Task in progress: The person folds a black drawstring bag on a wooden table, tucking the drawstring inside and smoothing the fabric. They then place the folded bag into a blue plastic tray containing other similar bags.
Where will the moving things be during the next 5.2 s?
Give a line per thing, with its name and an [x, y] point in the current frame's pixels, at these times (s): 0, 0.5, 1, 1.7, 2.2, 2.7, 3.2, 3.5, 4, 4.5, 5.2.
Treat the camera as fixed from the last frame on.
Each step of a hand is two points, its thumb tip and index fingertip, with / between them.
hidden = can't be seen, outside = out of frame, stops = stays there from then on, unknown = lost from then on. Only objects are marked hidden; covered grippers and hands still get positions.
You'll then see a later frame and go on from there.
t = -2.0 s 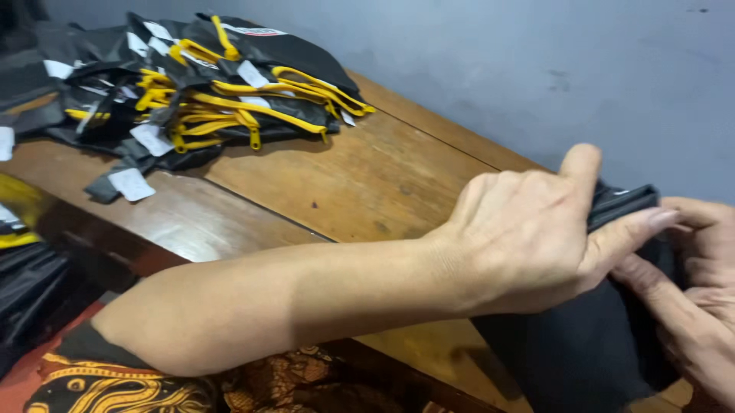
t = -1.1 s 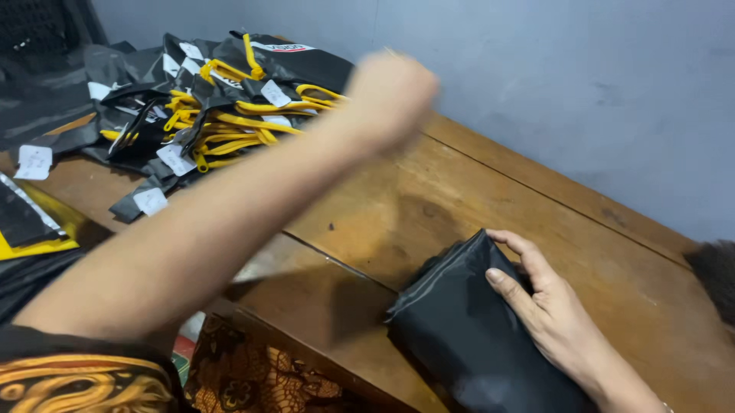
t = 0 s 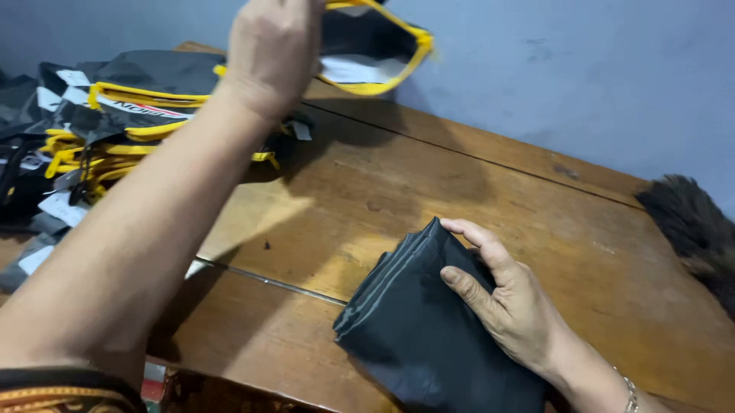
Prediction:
folded black fabric bag: [431, 327] [429, 337] [426, 349] [424, 358] [501, 302] [504, 283] [505, 265] [483, 276] [464, 303] [466, 319] [471, 312]
small black pouch with yellow zipper: [362, 46] [449, 208] [428, 214] [410, 183] [410, 183] [403, 161] [402, 166] [414, 179] [424, 163] [421, 170] [410, 162]
large black pouch with yellow zipper: [356, 17] [394, 155] [397, 167] [246, 82] [239, 127] stops
left hand: [301, 14]/[310, 11] [398, 191]/[401, 191] [393, 195]/[383, 200] [200, 87]/[198, 87] [402, 202]/[384, 184] [421, 215]/[398, 199] [419, 212]/[410, 199] [440, 214]/[434, 211] [445, 209]/[437, 204] [459, 202]/[448, 195] [425, 232]/[429, 230]
right hand: [447, 273]/[444, 223] [456, 296]/[455, 240] [443, 316]/[433, 259] [445, 321]/[435, 261] [532, 235]/[531, 195] [549, 226]/[535, 202] [570, 220]/[559, 188] [541, 219]/[528, 189] [484, 237]/[480, 206] [467, 251]/[492, 198] [482, 233]/[485, 205]

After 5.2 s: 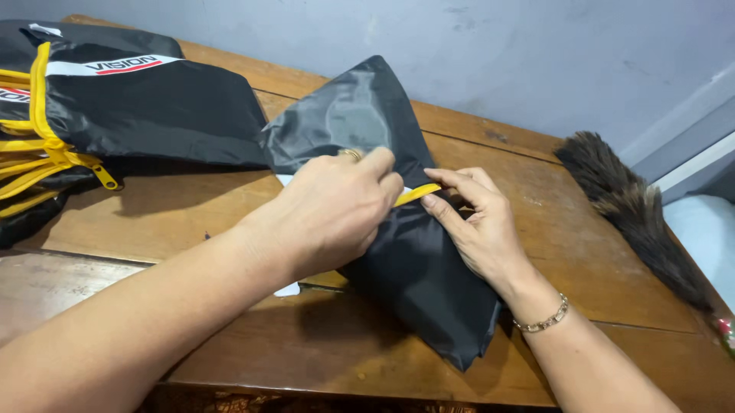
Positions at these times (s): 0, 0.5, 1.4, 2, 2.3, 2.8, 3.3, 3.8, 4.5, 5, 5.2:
folded black fabric bag: [423, 275] [423, 261] [393, 244] [425, 244] [431, 237] [432, 237] [413, 238] [408, 242] [412, 241] stops
small black pouch with yellow zipper: [345, 128] [391, 141] [323, 151] [317, 150] [315, 149] [326, 144] [333, 148] [331, 149] [330, 145] [340, 147] [339, 147]
left hand: [372, 205]/[375, 202] [350, 193]/[338, 187] [332, 195]/[340, 191] [335, 191]/[341, 180] [343, 176]/[341, 157] [357, 195]/[332, 173] [358, 197]/[346, 174] [343, 210]/[337, 194] [343, 210]/[330, 220] [352, 206]/[341, 215] [355, 206]/[341, 212]
right hand: [426, 200]/[426, 173] [437, 189]/[446, 172] [386, 259]/[370, 200] [398, 228]/[374, 181] [406, 221]/[388, 170] [410, 214]/[395, 164] [391, 222]/[394, 172] [374, 214]/[380, 187] [383, 213]/[373, 194] [382, 218]/[372, 208] [381, 221]/[372, 206]

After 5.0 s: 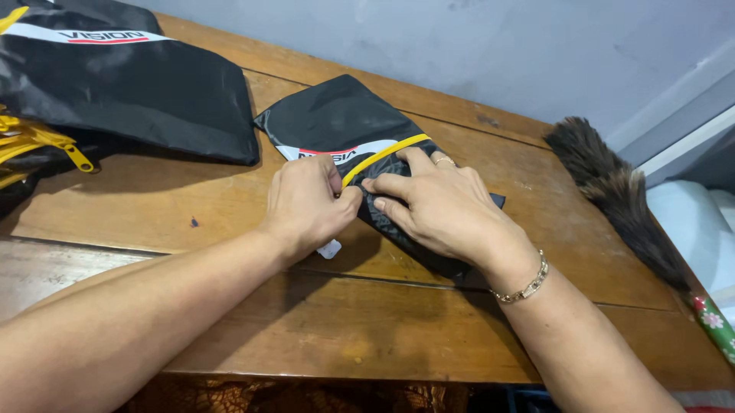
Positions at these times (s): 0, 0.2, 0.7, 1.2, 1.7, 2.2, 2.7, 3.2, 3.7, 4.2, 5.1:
folded black fabric bag: [413, 224] [413, 225] [420, 220] [441, 200] [416, 183] [409, 194] [403, 232] [402, 206] [401, 181] [409, 181] [404, 183]
small black pouch with yellow zipper: [339, 124] [339, 124] [340, 126] [369, 118] [370, 57] [469, 37] [469, 91] [457, 145] [409, 92] [394, 122] [394, 129]
left hand: [346, 190]/[334, 199] [349, 190]/[335, 196] [358, 209]/[347, 200] [370, 178]/[329, 166] [402, 153]/[384, 128] [409, 179]/[378, 107] [412, 208]/[366, 185] [409, 247]/[375, 179] [394, 148]/[348, 155] [373, 198]/[348, 173] [370, 194]/[344, 196]
right hand: [378, 202]/[367, 192] [376, 205]/[367, 190] [377, 199]/[411, 175] [449, 229]/[486, 148] [424, 224]/[467, 140] [479, 155]/[460, 100] [448, 215]/[426, 174] [448, 213]/[436, 169] [437, 158]/[434, 172] [411, 207]/[437, 118] [410, 181]/[422, 140]

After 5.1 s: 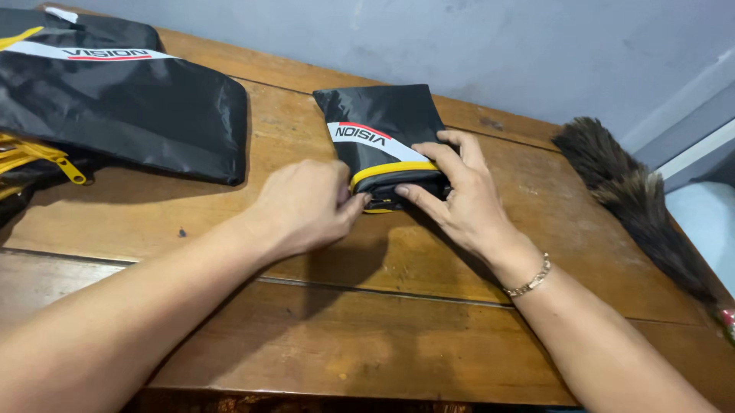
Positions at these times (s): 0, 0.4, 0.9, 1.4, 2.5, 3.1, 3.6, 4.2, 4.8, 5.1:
folded black fabric bag: [396, 190] [391, 196] [392, 200] [390, 202] hidden [421, 197] [432, 193] [457, 171] [571, 195] [460, 222]
small black pouch with yellow zipper: [385, 135] [391, 138] [385, 137] [387, 136] [386, 141] [386, 139] [375, 134] [424, 123] [505, 199] [451, 240]
left hand: [361, 201]/[336, 204] [354, 204]/[336, 190] [368, 207]/[357, 190] [364, 212]/[356, 199] [362, 224]/[359, 222] [409, 218]/[410, 160] [414, 177]/[433, 131] [461, 204]/[455, 94] [493, 248]/[509, 144] [451, 305]/[433, 170]
right hand: [403, 187]/[415, 145] [404, 182]/[432, 166] [388, 189]/[412, 158] [389, 191]/[409, 169] [390, 206]/[419, 187] [445, 206]/[461, 210] [459, 198]/[484, 204] [499, 138]/[509, 157] [528, 174]/[542, 153] [516, 367]/[543, 214]

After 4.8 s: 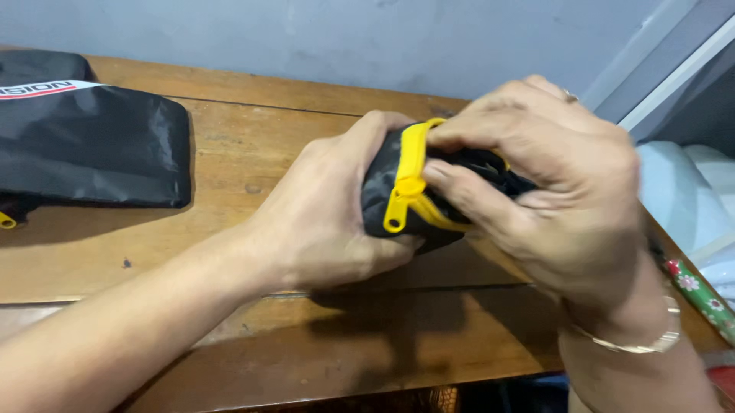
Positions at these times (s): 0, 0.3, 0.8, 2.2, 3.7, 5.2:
folded black fabric bag: [471, 178] [361, 219] [293, 285] [358, 264] [355, 248] [347, 278]
small black pouch with yellow zipper: [413, 189] [356, 238] [288, 301] [317, 313] [334, 295] [308, 306]
left hand: [414, 238]/[417, 135] [363, 301]/[330, 172] [314, 370]/[266, 210] [268, 316]/[303, 281] [289, 288]/[308, 256] [280, 358]/[327, 300]
right hand: [422, 164]/[432, 142] [427, 351]/[433, 202] [323, 377]/[300, 246] [408, 344]/[439, 236] [361, 334]/[375, 220] outside/[195, 408]

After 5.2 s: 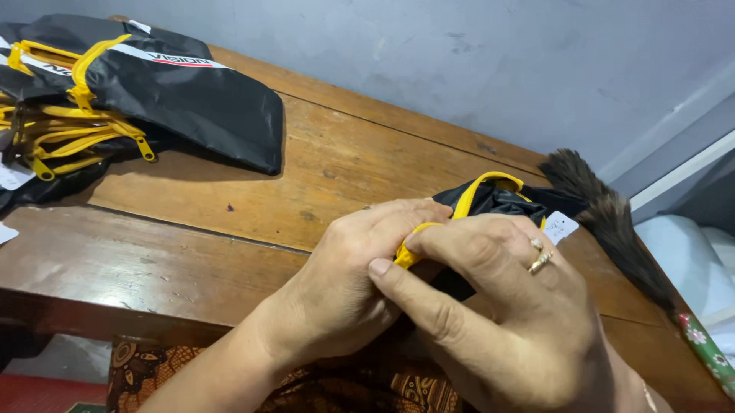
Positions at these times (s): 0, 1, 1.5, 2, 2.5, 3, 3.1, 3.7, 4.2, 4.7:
folded black fabric bag: [500, 201] [538, 218] [527, 218] [517, 218] [516, 216] [503, 217] [500, 218] [487, 219] [489, 241] [475, 233]
small black pouch with yellow zipper: [465, 218] [488, 230] [482, 245] [470, 261] [446, 260] [436, 259] [439, 253] [429, 257] [437, 257] [428, 256]
left hand: [434, 252]/[452, 232] [438, 288]/[426, 254] [450, 291]/[431, 286] [435, 289]/[413, 278] [463, 304]/[446, 225] [442, 279]/[434, 234] [446, 269]/[437, 234] [423, 254]/[410, 219] [438, 279]/[430, 239] [429, 266]/[419, 221]
right hand: [425, 295]/[384, 267] [440, 282]/[447, 269] [482, 264]/[483, 269] [504, 243]/[502, 251] [464, 263]/[473, 252] [451, 236]/[456, 234] [453, 238]/[466, 227] [509, 296]/[526, 241] [509, 288]/[521, 242] [489, 285]/[482, 246]

